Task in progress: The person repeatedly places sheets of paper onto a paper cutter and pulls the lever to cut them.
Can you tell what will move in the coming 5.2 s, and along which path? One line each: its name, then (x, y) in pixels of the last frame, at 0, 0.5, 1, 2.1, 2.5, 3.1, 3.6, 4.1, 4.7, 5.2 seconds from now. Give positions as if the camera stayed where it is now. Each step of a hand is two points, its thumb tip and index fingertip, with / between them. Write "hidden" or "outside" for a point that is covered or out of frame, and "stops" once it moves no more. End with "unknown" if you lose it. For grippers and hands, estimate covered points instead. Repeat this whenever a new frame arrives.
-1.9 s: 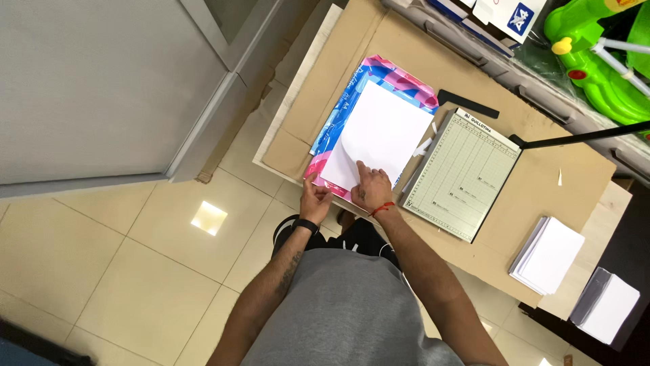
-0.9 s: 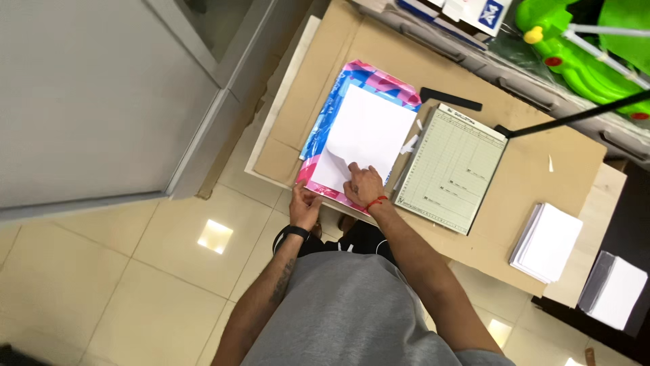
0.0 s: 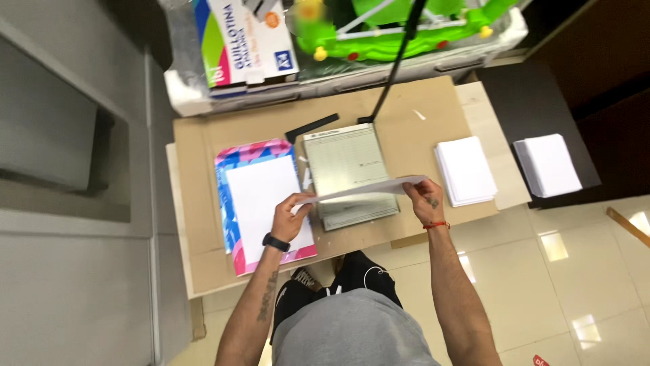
white paper sheets: (361, 190) (375, 172) (383, 175) (383, 159) (380, 156) (386, 168) (387, 166) (382, 166) stops
left hand: (313, 202)/(315, 197) (334, 184)/(339, 177) (348, 167)/(338, 160) (349, 164)/(346, 160) (346, 169)/(344, 164) (358, 170)/(351, 150) (367, 167)/(355, 148) (365, 167)/(352, 148) (365, 165)/(354, 148) (370, 162)/(355, 146)
right hand: (404, 183)/(404, 175) (416, 164)/(414, 159) (415, 158)/(414, 156) (419, 144)/(420, 141) (413, 154)/(411, 146) (411, 159)/(411, 158) (411, 155)/(412, 154) stops

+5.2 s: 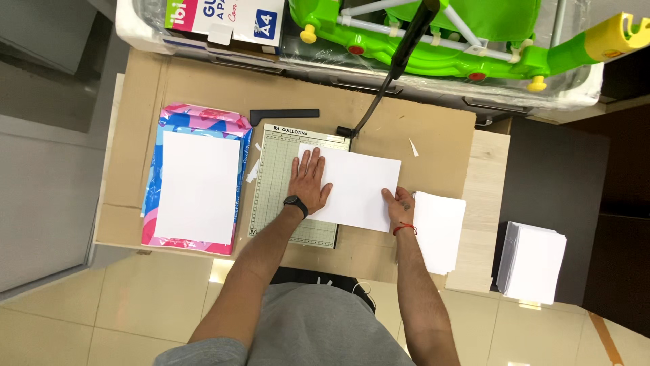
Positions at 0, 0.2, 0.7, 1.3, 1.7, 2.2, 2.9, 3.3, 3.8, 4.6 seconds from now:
white paper sheets: (347, 188) (346, 187) (344, 187) (347, 184) (351, 187) (346, 191) (352, 187) (349, 194) (342, 191) (369, 191)
black paper cutter lever: (395, 70) (395, 70) (395, 70) (363, 167) (351, 208) (348, 207) (363, 200) (393, 106) (387, 92) (387, 92)
left hand: (332, 183)/(325, 157) (333, 183)/(327, 156) (334, 184)/(332, 158) (336, 182)/(336, 157) (338, 188)/(339, 160) (337, 192)/(337, 165) (338, 187)/(339, 158) (342, 190)/(340, 158) (341, 190)/(340, 159) (348, 244)/(345, 220)
right hand: (381, 188)/(385, 186) (382, 187)/(386, 185) (406, 148)/(412, 142) (364, 176)/(374, 181) (340, 265)/(342, 270) (339, 257)/(336, 270) (360, 236)/(375, 217) (401, 83)/(415, 90) (357, 180)/(368, 174) (377, 226)/(388, 230)

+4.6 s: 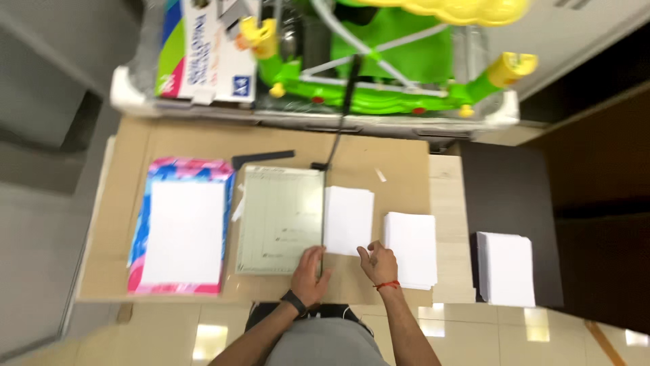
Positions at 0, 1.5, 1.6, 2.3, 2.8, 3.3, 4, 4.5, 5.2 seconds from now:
white paper sheets: (184, 233) (152, 233) (146, 237) (148, 235) (148, 235) (160, 230) (235, 245) (286, 242) (294, 248)
left hand: (332, 267)/(327, 245) (166, 312)/(166, 304) (166, 313)/(166, 305) (167, 314)/(167, 305) (166, 313)/(166, 304) (162, 311)/(163, 302) (192, 242)/(163, 209) (254, 234)/(256, 225) (263, 244)/(260, 229)
right hand: (358, 248)/(369, 251) (184, 277)/(178, 259) (180, 284)/(174, 261) (182, 279)/(172, 253) (182, 286)/(171, 251) (190, 277)/(188, 263) (282, 244)/(280, 239) (342, 246)/(343, 237) (341, 239)/(341, 232)

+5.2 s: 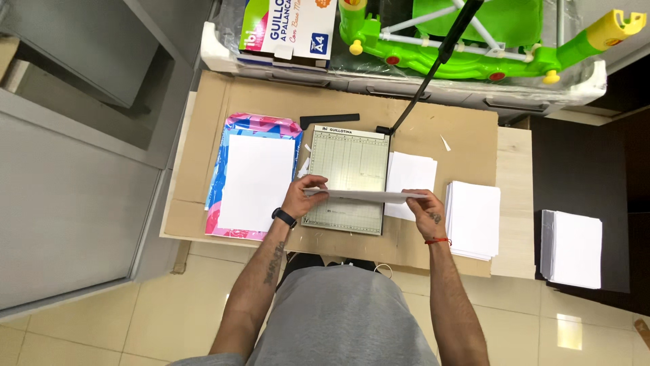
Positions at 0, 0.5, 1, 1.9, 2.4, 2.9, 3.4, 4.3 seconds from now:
white paper sheets: (366, 196) (364, 196) (361, 198) (381, 189) (383, 183) (382, 185) (382, 184) (386, 177)
left hand: (330, 195)/(328, 180) (333, 197)/(333, 186) (329, 194)/(323, 189) (368, 182)/(365, 158) (370, 179)/(366, 157) (370, 179)/(365, 157) (370, 180)/(366, 157) (379, 173)/(376, 149)
right hand: (406, 197)/(407, 190) (401, 199)/(401, 191) (399, 201)/(401, 192) (411, 203)/(415, 204) (411, 192)/(414, 193) (411, 195)/(414, 197) (411, 193)/(413, 195) outside/(440, 15)

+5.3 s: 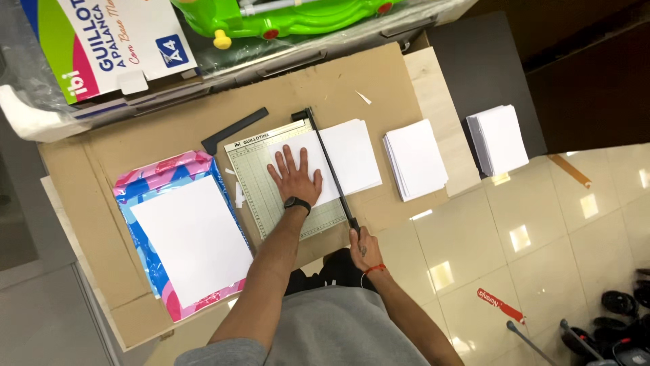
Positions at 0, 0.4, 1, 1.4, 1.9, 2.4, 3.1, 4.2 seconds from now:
white paper sheets: (323, 166) (323, 166) (324, 165) (325, 164) (326, 162) (324, 159) (324, 160) (346, 147)
black paper cutter lever: (334, 177) (334, 180) (338, 177) (333, 174) (352, 165) (330, 57) (322, 52) (322, 52)
left hand: (319, 170)/(304, 148) (318, 171)/(303, 149) (319, 168)/(304, 146) (318, 168)/(303, 146) (317, 166)/(302, 144) (317, 162)/(302, 140) (320, 162)/(304, 139) (303, 252)/(304, 245)
right hand: (353, 226)/(357, 239) (354, 225)/(356, 238) (354, 227)/(359, 237) (353, 222)/(355, 232) (369, 209)/(374, 186) (334, 32)/(342, 43) (323, 171)/(324, 167) (289, 219)/(299, 215)

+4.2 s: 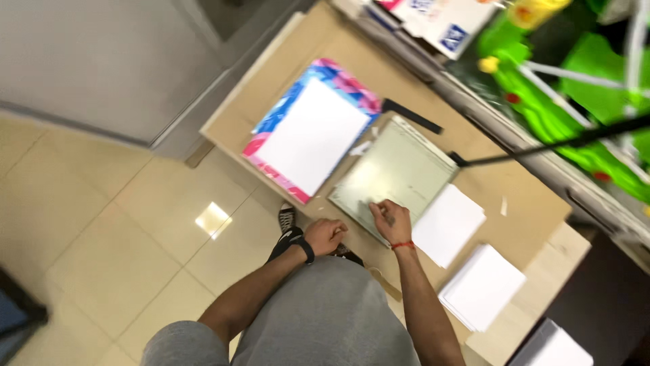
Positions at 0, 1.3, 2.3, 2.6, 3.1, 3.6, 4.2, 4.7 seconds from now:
white paper sheets: (313, 136) (303, 123) stops
left hand: (343, 232)/(348, 230) (260, 198)/(263, 193) stops
right hand: (369, 203)/(374, 210) (287, 173)/(293, 154) (284, 177)/(293, 155) (286, 173)/(293, 154) (285, 174)/(291, 149) stops

